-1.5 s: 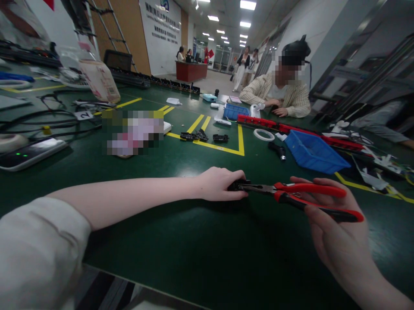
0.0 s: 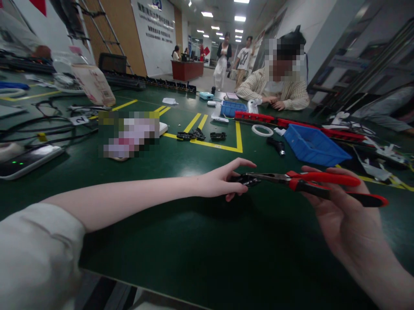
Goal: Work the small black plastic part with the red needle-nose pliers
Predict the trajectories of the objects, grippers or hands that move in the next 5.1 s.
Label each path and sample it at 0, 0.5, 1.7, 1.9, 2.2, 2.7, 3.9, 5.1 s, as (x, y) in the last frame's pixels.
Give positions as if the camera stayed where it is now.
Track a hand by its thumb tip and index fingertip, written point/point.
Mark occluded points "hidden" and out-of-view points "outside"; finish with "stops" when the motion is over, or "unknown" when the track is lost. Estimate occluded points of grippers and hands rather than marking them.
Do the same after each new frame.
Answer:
red needle-nose pliers: (305, 183) (309, 185) (305, 190) (303, 191) (305, 194) (300, 199) (296, 197) (296, 199)
small black plastic part: (246, 180) (245, 183) (244, 194) (244, 197) (237, 204) (235, 209) (235, 208) (234, 205)
left hand: (246, 188)/(256, 167) (243, 202)/(260, 168) (250, 221)/(257, 189) (249, 224)/(259, 190) (245, 235)/(259, 196) (244, 244)/(247, 202) (243, 239)/(248, 203) (246, 230)/(248, 201)
right hand: (317, 183)/(330, 170) (317, 187)/(332, 165) (318, 185)/(320, 176) (317, 185)/(316, 175) (322, 187)/(319, 178) (315, 191)/(310, 181) (312, 190)/(307, 179) (317, 194)/(309, 179)

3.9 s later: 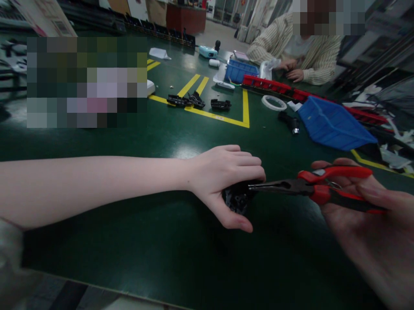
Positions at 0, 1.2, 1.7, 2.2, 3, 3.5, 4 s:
red needle-nose pliers: (320, 187) (320, 189) (321, 188) (338, 200) (295, 190) (303, 193) (327, 185)
small black plastic part: (239, 196) (239, 192) (240, 192) (245, 176) (251, 170) (252, 175) (248, 165)
left hand: (250, 239)/(256, 189) (255, 230)/(255, 187) (258, 232)/(262, 184) (247, 198)/(269, 165) (252, 177)/(257, 175) (246, 177)/(262, 175) (246, 171)/(262, 156)
right hand: (352, 180)/(342, 165) (353, 185)/(351, 165) (361, 182)/(353, 167) (311, 198)/(322, 182) (280, 219)/(268, 172) (282, 190)/(277, 181) (262, 201)/(252, 191)

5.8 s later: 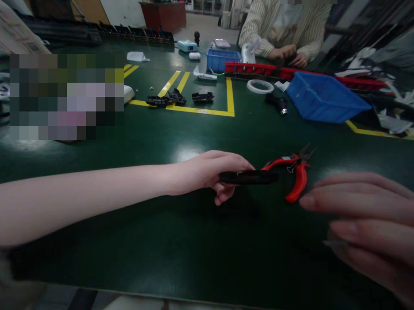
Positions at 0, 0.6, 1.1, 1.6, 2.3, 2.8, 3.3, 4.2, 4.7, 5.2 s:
red needle-nose pliers: (292, 168) (292, 168) (292, 168) (292, 168) (292, 168) (292, 168) (292, 168) (292, 168) (286, 169) (280, 167)
small black plastic part: (248, 177) (251, 196) (243, 200) (240, 204) (242, 201) (250, 190) (249, 178) (242, 150) (229, 146) (226, 147)
thin metal pin: (332, 243) (264, 206) (255, 208) (253, 211) (253, 210) hidden hidden hidden hidden hidden
left hand: (252, 164)/(256, 178) (260, 213)/(265, 192) (245, 233)/(266, 196) (243, 229)/(263, 205) (245, 227)/(263, 200) (255, 201)/(264, 191) (250, 178)/(250, 174) (235, 149)/(240, 143) (223, 138)/(221, 139) (223, 143)/(210, 148)
right hand: (322, 231)/(307, 227) (278, 201)/(267, 203) (271, 206)/(261, 207) (269, 210)/(256, 209) (266, 207)/(257, 209) (261, 203)/(259, 205) (249, 187)/(256, 192) (267, 164)/(271, 152) (253, 185)/(261, 172) (270, 174)/(282, 161)

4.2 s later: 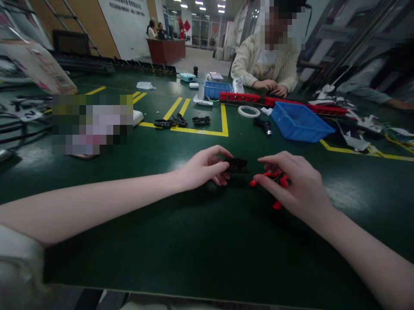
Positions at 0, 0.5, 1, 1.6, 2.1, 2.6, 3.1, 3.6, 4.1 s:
red needle-nose pliers: (275, 178) (267, 180) (265, 179) (268, 176) (267, 166) (258, 173) stops
small black plastic part: (235, 165) (224, 161) (222, 162) (219, 164) stops
left hand: (230, 165)/(233, 159) (220, 155)/(218, 156) (220, 160)/(209, 164) (227, 179)/(229, 150) (220, 175)/(231, 152) stops
right hand: (255, 177)/(258, 167) (245, 194)/(252, 183) (259, 186)/(269, 174) (267, 187)/(276, 173) (267, 178)/(270, 159) (262, 180)/(262, 168) (260, 183)/(261, 168) stops

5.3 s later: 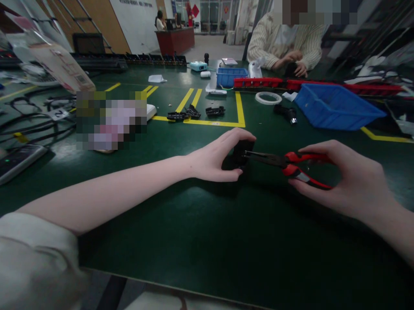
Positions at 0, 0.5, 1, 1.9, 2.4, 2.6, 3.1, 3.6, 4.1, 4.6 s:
red needle-nose pliers: (292, 164) (296, 166) (291, 168) (284, 171) (280, 171) (281, 173) (282, 170) (281, 170) (277, 170) (277, 167)
left hand: (240, 172)/(259, 142) (241, 174)/(260, 145) (242, 174)/(259, 146) (245, 179)/(255, 151) (241, 179)/(257, 151) (241, 179)/(255, 149) (242, 180)/(255, 151) (241, 176)/(256, 150) (242, 178)/(257, 150) (243, 178)/(255, 152)
right hand: (291, 178)/(300, 156) (296, 179)/(303, 159) (291, 181)/(294, 162) (283, 182)/(286, 169) (279, 182)/(283, 169) (282, 184)/(286, 168) (284, 180)/(289, 165) (277, 181)/(281, 171) (276, 181)/(280, 166) (276, 178)/(279, 162)

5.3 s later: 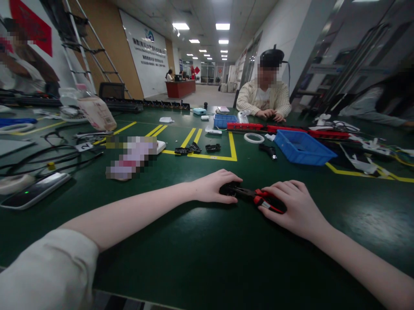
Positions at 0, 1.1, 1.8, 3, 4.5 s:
red needle-nose pliers: (261, 198) (255, 194) (248, 179) hidden (247, 181)
small black plastic part: (229, 189) (228, 187) (224, 179) (223, 178) (225, 183)
left hand: (237, 204)/(246, 183) (235, 205)/(244, 174) (235, 192)/(234, 177) (234, 190)/(233, 176) (236, 197)/(238, 177)
right hand: (262, 206)/(262, 194) (255, 201)/(253, 190) (256, 184)/(249, 176) unknown

